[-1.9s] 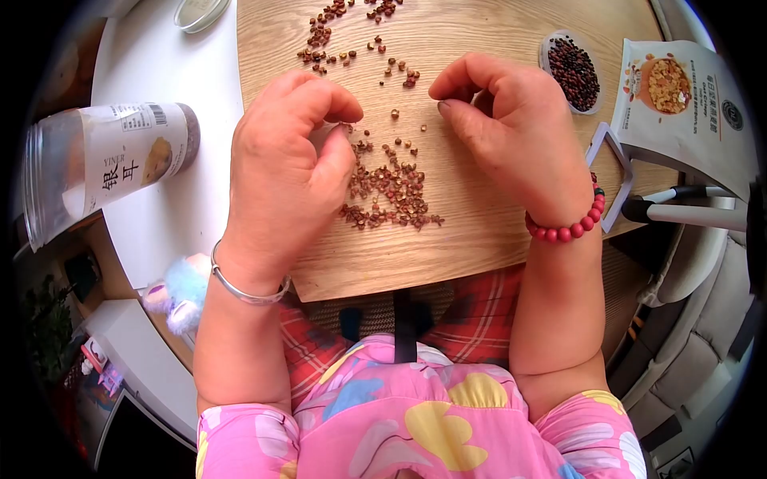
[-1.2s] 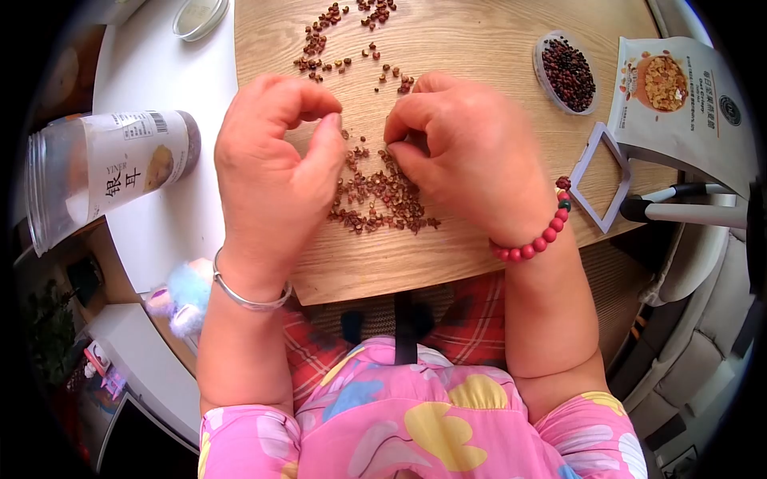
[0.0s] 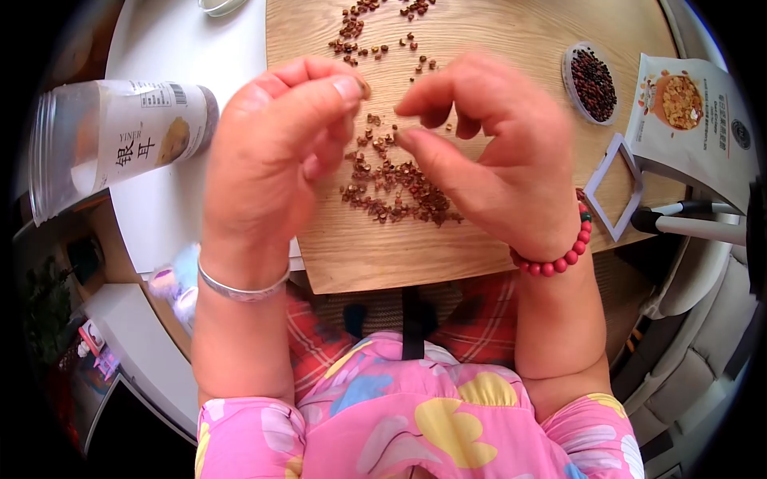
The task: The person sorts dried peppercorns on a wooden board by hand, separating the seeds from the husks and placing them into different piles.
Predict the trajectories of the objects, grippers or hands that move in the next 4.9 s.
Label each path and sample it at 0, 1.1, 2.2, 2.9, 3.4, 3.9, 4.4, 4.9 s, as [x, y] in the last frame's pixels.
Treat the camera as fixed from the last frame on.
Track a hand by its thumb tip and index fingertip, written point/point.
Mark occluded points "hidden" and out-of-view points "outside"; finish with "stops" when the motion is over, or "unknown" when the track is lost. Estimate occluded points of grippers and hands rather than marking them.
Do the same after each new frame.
dark dried peppercorn: hidden hidden hidden [418, 142] [438, 120] [488, 80] [471, 92] [464, 92]
left hand: [346, 79]/[358, 82] [345, 81]/[350, 81] [350, 75]/[352, 80] [346, 82]/[349, 87] [346, 85]/[345, 91] stops
right hand: [417, 132]/[416, 112] [445, 150]/[412, 150] [417, 157]/[412, 161] [433, 142]/[438, 138] [451, 119]/[447, 111] [503, 75]/[483, 61] [476, 89]/[468, 69] [472, 90]/[462, 74]

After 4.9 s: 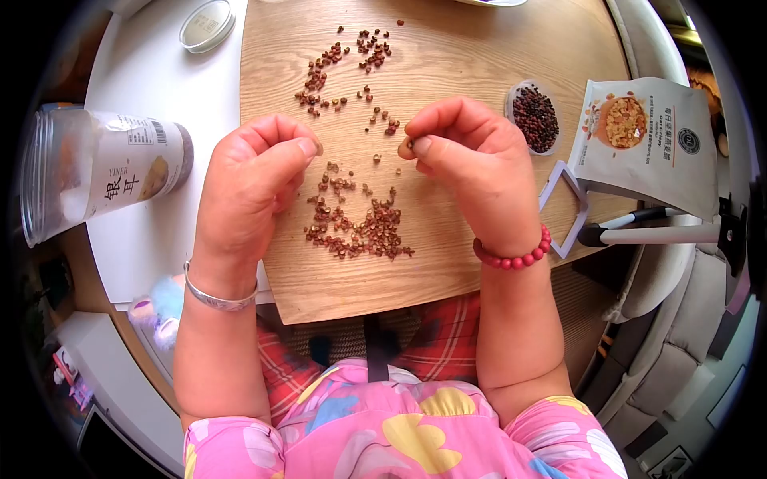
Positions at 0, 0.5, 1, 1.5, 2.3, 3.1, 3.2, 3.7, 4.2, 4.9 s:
reddish-brown dried peppercorn: [319, 148] [319, 149] [317, 151] [317, 152] [337, 156] [349, 159] [350, 159] [353, 169] [354, 168] [353, 161]
right hand: [417, 141]/[408, 127] [424, 128]/[407, 119] [509, 104]/[505, 94] [569, 119]/[573, 104] [458, 106]/[465, 85] [370, 167]/[369, 157] [370, 168]/[369, 158] [368, 172]/[374, 165] [373, 170]/[371, 167] [364, 166]/[358, 158]

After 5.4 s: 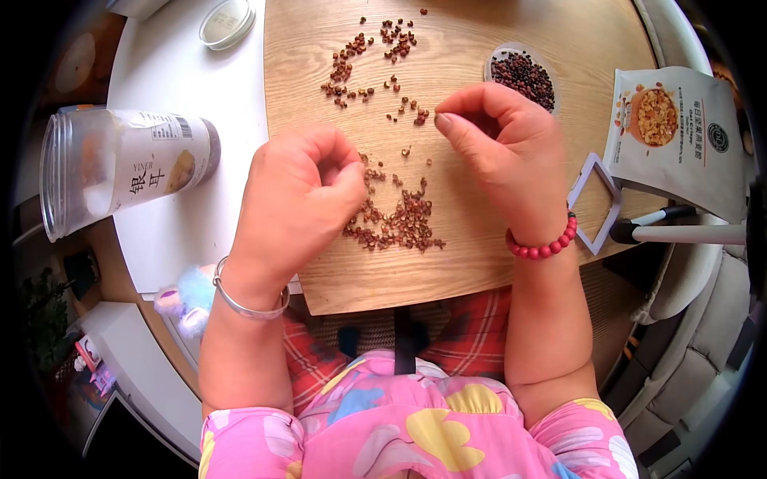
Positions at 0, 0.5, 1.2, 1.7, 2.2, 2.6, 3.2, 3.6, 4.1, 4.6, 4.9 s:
small dark peppercorn seed: hidden hidden hidden hidden [378, 121] [389, 107] [339, 114] hidden hidden hidden hidden
left hand: [355, 166]/[351, 175] [330, 144]/[342, 111] [332, 136]/[343, 105] [329, 133]/[341, 114] [320, 127]/[330, 118] [320, 125]/[329, 118] [307, 124]/[311, 119] [303, 127]/[310, 122] [295, 122]/[300, 116] [278, 115]/[284, 109] [277, 116]/[283, 110]
right hand: [445, 124]/[442, 116] [416, 123]/[401, 92] [404, 111]/[384, 86] [404, 108]/[395, 95] [396, 121]/[394, 115] [399, 115]/[403, 106] [353, 110]/[356, 109] [479, 56]/[486, 61] [530, 58]/[530, 60] [349, 93]/[337, 87] [358, 94]/[349, 94]

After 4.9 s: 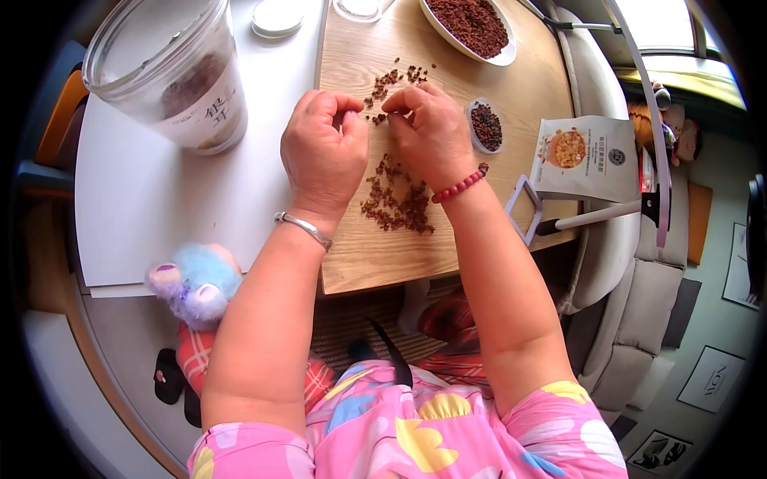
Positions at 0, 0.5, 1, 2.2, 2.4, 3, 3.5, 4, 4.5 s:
left hand: [347, 111]/[354, 108] [346, 112]/[353, 107] [348, 111]/[354, 108] [360, 117]/[366, 115] [362, 119]/[369, 116] [362, 123]/[372, 110] [367, 133]/[375, 123] [373, 134]/[380, 128] [373, 134]/[378, 129]
right hand: [398, 115]/[392, 113] [398, 121]/[388, 121] [391, 119]/[395, 118] [425, 137]/[426, 136] [424, 132]/[426, 136] [506, 125]/[503, 124] [452, 126]/[453, 128] [429, 130]/[430, 132] [426, 133]/[428, 131]

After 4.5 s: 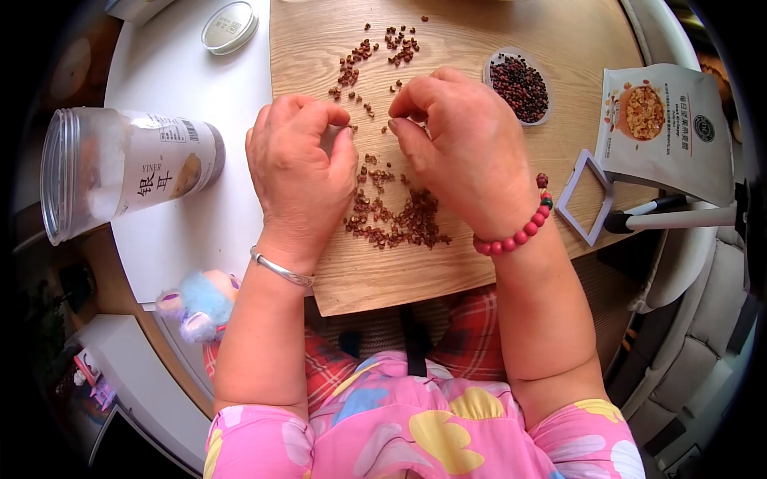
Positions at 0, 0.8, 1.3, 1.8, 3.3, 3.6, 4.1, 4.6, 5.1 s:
left hand: [340, 132]/[341, 126] [338, 124]/[330, 102] [337, 128]/[326, 100] [327, 128]/[333, 102] [319, 124]/[330, 112] [333, 149]/[339, 145] [347, 158]/[341, 152] [347, 163]/[355, 148] [381, 177]/[403, 163]
right hand: [408, 116]/[410, 112] [377, 129]/[373, 123] [414, 119]/[410, 116] [421, 147]/[413, 149] [445, 105]/[443, 109] [453, 112]/[446, 106] [445, 113]/[437, 110] [455, 119]/[446, 114] [453, 125]/[444, 118]

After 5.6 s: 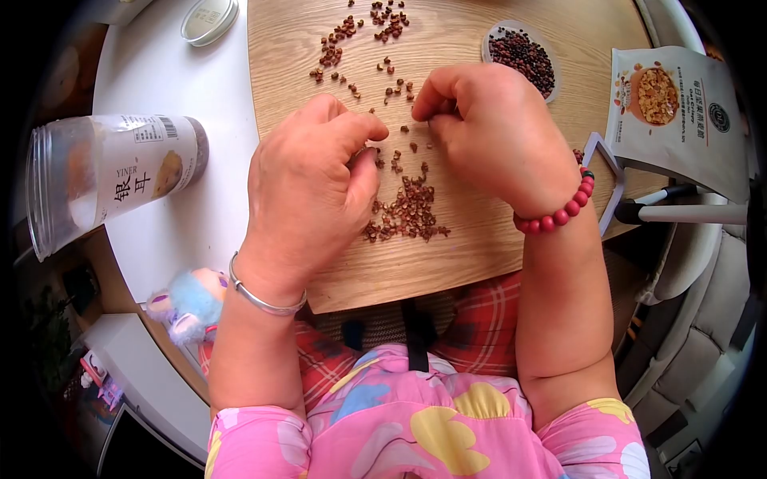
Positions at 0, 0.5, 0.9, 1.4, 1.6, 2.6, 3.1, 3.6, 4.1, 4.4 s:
reddish-brown dried peppercorn: hidden hidden hidden hidden hidden [354, 124] [358, 125] [378, 99] [375, 103] [378, 106]
left hand: [362, 153]/[374, 141] [351, 143]/[361, 133] [349, 143]/[359, 134] [344, 139]/[353, 130] [345, 140]/[354, 131] [341, 116]/[345, 123] [343, 119]/[347, 120] [335, 112]/[349, 114] [338, 115]/[341, 112] [339, 119]/[341, 108]
right hand: [438, 117]/[426, 112] [447, 93]/[437, 90] [431, 92]/[421, 85] [433, 115]/[422, 110] [429, 111]/[421, 105] [372, 119]/[369, 109] [377, 121]/[360, 113] [387, 100]/[367, 91] [382, 105]/[368, 94] [386, 110]/[371, 95]

